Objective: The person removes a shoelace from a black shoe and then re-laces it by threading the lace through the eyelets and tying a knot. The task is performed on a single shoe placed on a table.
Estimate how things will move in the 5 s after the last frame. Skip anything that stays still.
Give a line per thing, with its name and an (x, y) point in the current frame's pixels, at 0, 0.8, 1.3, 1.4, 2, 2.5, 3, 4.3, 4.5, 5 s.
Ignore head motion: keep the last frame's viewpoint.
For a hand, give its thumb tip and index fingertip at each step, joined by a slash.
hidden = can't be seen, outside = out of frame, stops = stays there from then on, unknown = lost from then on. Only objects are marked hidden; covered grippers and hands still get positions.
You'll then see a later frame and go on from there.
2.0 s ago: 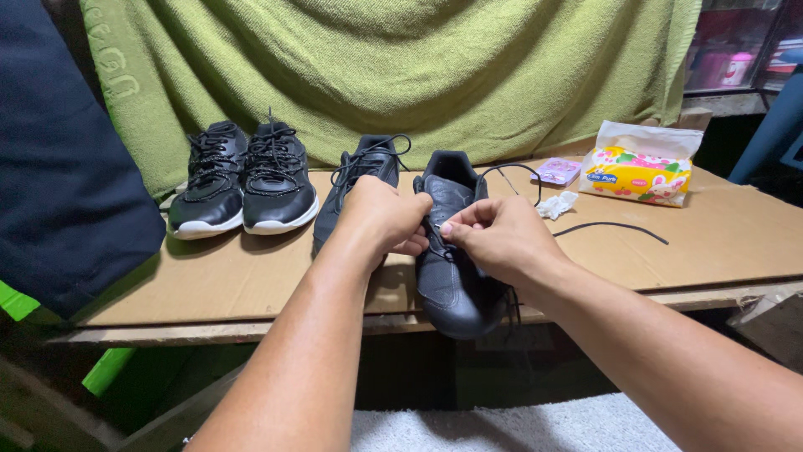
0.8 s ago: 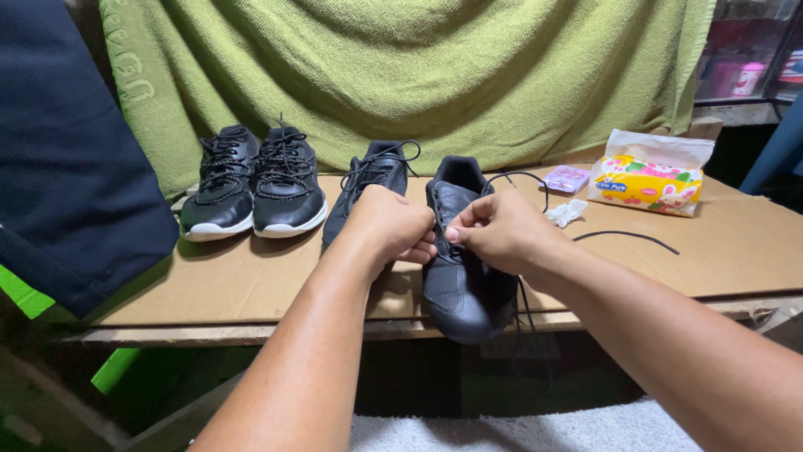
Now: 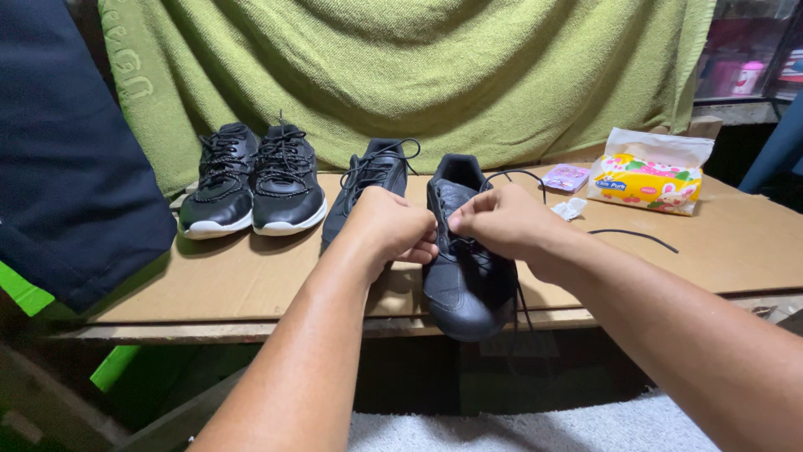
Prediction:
black shoelace: (448, 232) (450, 198) (447, 228) (446, 229) (445, 226) (436, 227) (434, 229) (440, 215) (448, 218) (439, 226)
left hand: (433, 224)/(432, 229) (459, 208)/(455, 203) (376, 139)/(388, 138) (409, 166)/(416, 167) (454, 226)/(441, 218) (447, 200)/(437, 203) (396, 148)/(393, 158) (455, 215)/(455, 207) (452, 220)/(447, 213) (391, 155)/(397, 160)
right hand: (451, 226)/(456, 233) (466, 121)/(465, 124) (480, 178)/(466, 201) (481, 179)/(465, 202) (448, 209)/(454, 218) (459, 167)/(451, 183) (471, 174)/(459, 206) (445, 144)/(445, 153) (456, 166)/(447, 169) (487, 226)/(461, 229)

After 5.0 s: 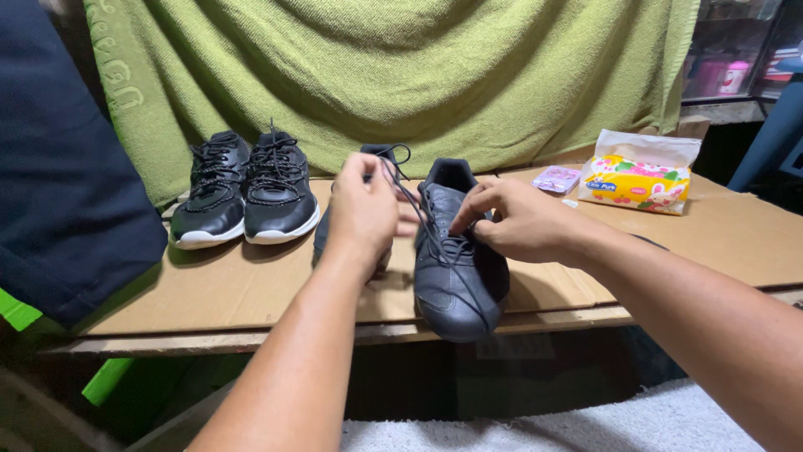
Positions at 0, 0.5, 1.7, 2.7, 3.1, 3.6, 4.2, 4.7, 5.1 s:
black shoelace: (433, 232) (440, 230) (449, 222) (461, 199) (456, 203) (462, 201) (471, 210) (482, 221) (482, 221)
left hand: (384, 162)/(390, 167) (413, 192)/(409, 191) (427, 184)/(425, 191) (437, 147)/(437, 163) (433, 178)/(437, 181) (441, 182)/(444, 181) (442, 186)/(448, 183) stops
right hand: (480, 231)/(455, 235) (480, 233)/(455, 235) (500, 213)/(468, 209) (459, 219)/(459, 219) (452, 228)/(470, 203) (472, 198)/(465, 195) (475, 199)/(471, 183) (636, 80)/(627, 62) (754, 110)/(742, 120)

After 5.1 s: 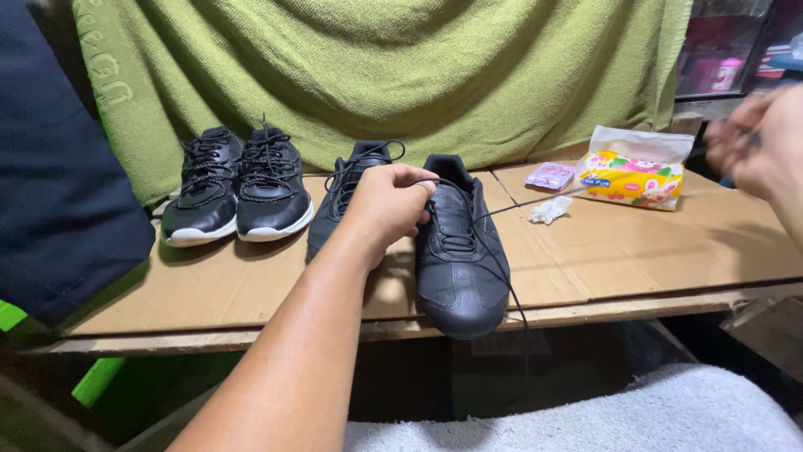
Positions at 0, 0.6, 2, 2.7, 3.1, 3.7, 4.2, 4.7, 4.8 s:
black shoelace: (477, 217) (481, 216) (470, 209) (476, 199) (465, 200) (473, 211) (476, 214) (473, 228) (477, 228)
left hand: (433, 187)/(439, 182) (436, 187)/(443, 183) (418, 181)/(429, 178) (476, 163)/(487, 137) (443, 158)/(449, 154) (492, 168)/(496, 145) (479, 173)/(479, 172) (451, 194)/(446, 200) (450, 204)/(448, 208)
right hand: (748, 103)/(736, 114) (538, 196)/(533, 191) (518, 138)/(509, 174) (522, 135)/(515, 172) (527, 140)/(522, 174) (499, 153)/(494, 189) (492, 153)/(488, 193) (493, 196)/(471, 185) (496, 209)/(457, 196)

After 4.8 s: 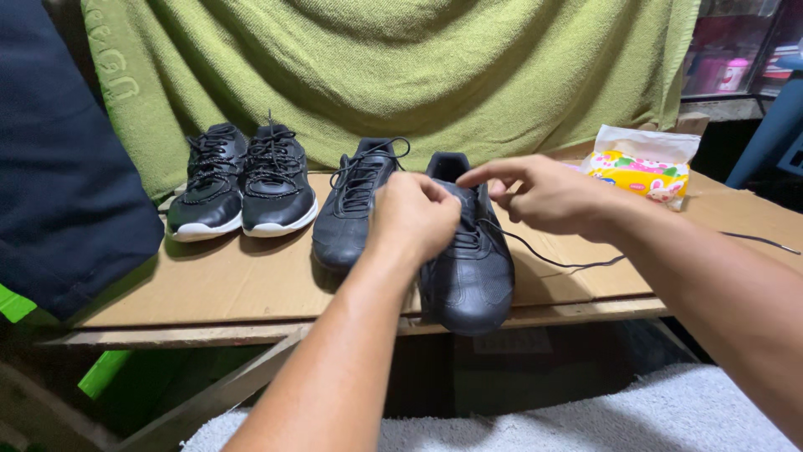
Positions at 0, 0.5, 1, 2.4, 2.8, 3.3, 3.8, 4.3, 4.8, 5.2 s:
black shoelace: (479, 223) (484, 221) (485, 221) (491, 219) (492, 219) (491, 219) (497, 218) (497, 217) (498, 217) (493, 211)
left hand: (453, 199)/(451, 203) (467, 220)/(466, 226) (474, 218)/(472, 227) (479, 222)/(467, 215) (481, 225)/(454, 209) (483, 227)/(459, 207) (497, 209)/(470, 204) (489, 201)/(466, 196) (497, 181)/(489, 184) (489, 168)/(485, 168)
right hand: (499, 205)/(460, 191) (490, 223)/(477, 208) (493, 223)/(477, 208) (495, 220)/(479, 209) (496, 220)/(478, 208) (496, 222)/(476, 208) (497, 221)/(474, 198) (493, 208)/(476, 196) (495, 211)/(482, 201) (508, 194)/(495, 205)

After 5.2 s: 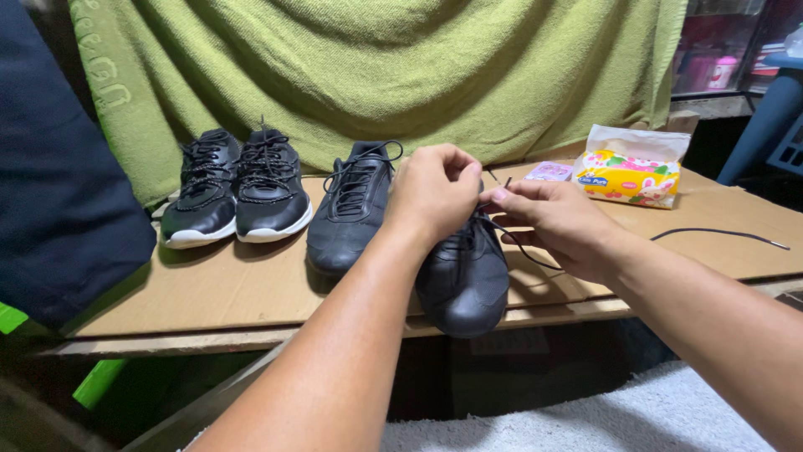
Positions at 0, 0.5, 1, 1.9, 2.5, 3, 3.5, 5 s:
left hand: (479, 171)/(474, 171) (487, 222)/(480, 200) (486, 219)/(479, 206) (439, 213)/(447, 202) (400, 185)/(407, 158) (401, 192)/(405, 183) (394, 190)/(399, 184) (409, 193)/(409, 186)
right hand: (498, 196)/(486, 207) (522, 172)/(504, 186) (539, 157)/(526, 169) (490, 194)/(508, 206) (555, 161)/(556, 171) (505, 202)/(492, 183) (487, 200)/(484, 201) (551, 159)/(549, 166)

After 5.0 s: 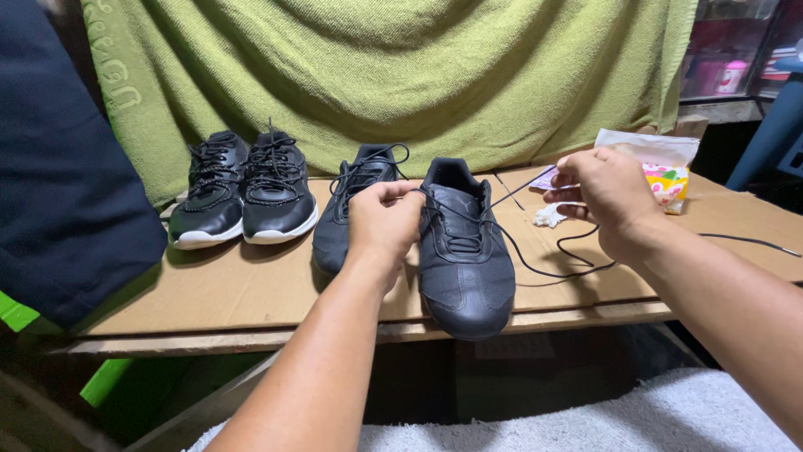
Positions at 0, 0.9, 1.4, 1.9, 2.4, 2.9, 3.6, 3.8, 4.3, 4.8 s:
left hand: (421, 196)/(420, 189) (441, 208)/(439, 201) (448, 209)/(444, 204) (455, 216)/(449, 207) (450, 218)/(447, 211) (450, 221)/(446, 213) (438, 213)/(428, 185) (443, 211)/(419, 184) (449, 216)/(426, 188) (448, 217)/(427, 188)
right hand: (564, 163)/(563, 171) (531, 204)/(505, 171) (488, 217)/(485, 202) (495, 212)/(498, 204) (527, 184)/(530, 182) (557, 172)/(557, 171) (543, 206)/(533, 194) (505, 218)/(493, 188) (506, 208)/(511, 210) (518, 208)/(525, 211)

